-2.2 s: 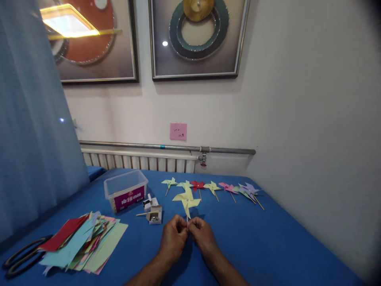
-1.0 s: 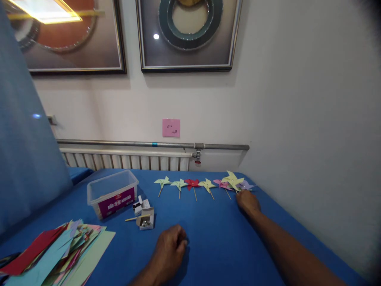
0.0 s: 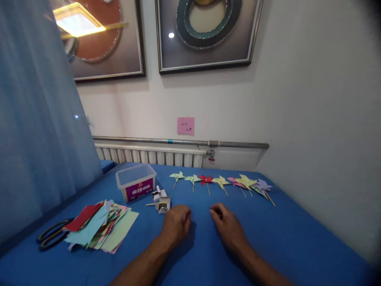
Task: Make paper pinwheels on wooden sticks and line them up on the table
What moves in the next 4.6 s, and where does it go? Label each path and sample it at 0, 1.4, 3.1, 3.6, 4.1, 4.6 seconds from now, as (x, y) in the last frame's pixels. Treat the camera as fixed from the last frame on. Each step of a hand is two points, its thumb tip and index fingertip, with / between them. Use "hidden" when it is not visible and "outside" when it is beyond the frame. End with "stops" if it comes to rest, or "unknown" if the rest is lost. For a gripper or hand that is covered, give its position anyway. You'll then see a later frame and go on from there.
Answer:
wooden stick: (152, 205) (191, 214) (150, 210) stops
red pinwheel paper sheet: (83, 218) (83, 218) hidden (179, 193) (201, 207) (195, 215)
right hand: (210, 209)/(210, 212) (198, 210)/(198, 217) (193, 215)/(192, 219) (200, 207)/(197, 210) unknown

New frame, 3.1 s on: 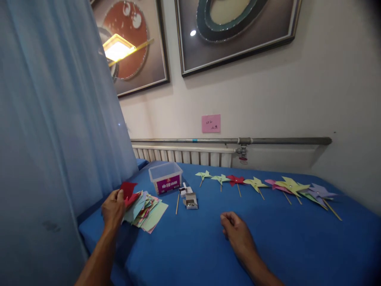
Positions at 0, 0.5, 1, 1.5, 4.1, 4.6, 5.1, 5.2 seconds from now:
red pinwheel paper sheet: hidden (205, 190) (230, 207) (223, 214) (222, 214) (223, 215) stops
right hand: (220, 214)/(220, 218) (228, 206)/(225, 209) unknown

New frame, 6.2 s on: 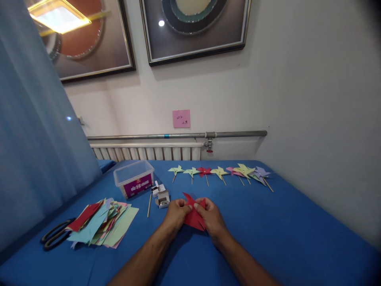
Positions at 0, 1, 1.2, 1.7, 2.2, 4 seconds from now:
red pinwheel paper sheet: (195, 213) (194, 211) (193, 211) (185, 203) (190, 207) (193, 210)
left hand: (195, 206)/(188, 208) (195, 204)/(187, 207) (194, 204)/(187, 207) (186, 196)/(181, 200) (191, 201)/(185, 204) (195, 202)/(187, 206)

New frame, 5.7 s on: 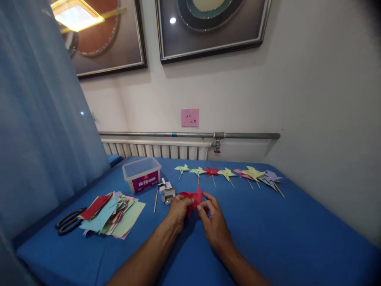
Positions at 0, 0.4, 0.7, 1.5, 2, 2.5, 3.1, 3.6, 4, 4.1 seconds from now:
red pinwheel paper sheet: (193, 200) (195, 201) (196, 201) (198, 205) (200, 205) (200, 205) stops

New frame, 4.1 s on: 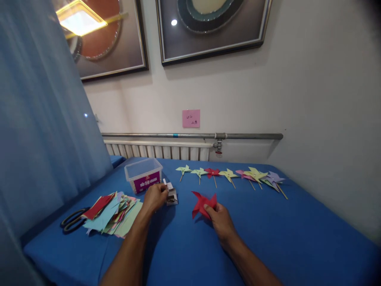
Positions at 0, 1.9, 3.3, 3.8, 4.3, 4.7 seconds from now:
metal thumbtack: hidden (190, 202) (202, 209) stops
left hand: (167, 190)/(169, 193) (190, 198)/(189, 201) (199, 207)/(200, 210) stops

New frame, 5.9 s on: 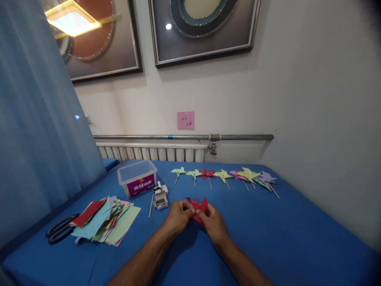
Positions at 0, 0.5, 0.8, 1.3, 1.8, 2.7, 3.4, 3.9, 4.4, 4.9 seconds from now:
left hand: (196, 211)/(193, 213) (195, 212)/(192, 213) (195, 211)/(191, 213) (195, 210)/(190, 212) (191, 205)/(188, 208) (194, 211)/(191, 212) (195, 212)/(193, 209) (194, 212)/(192, 210) (163, 189)/(164, 188) (150, 204)/(150, 205)

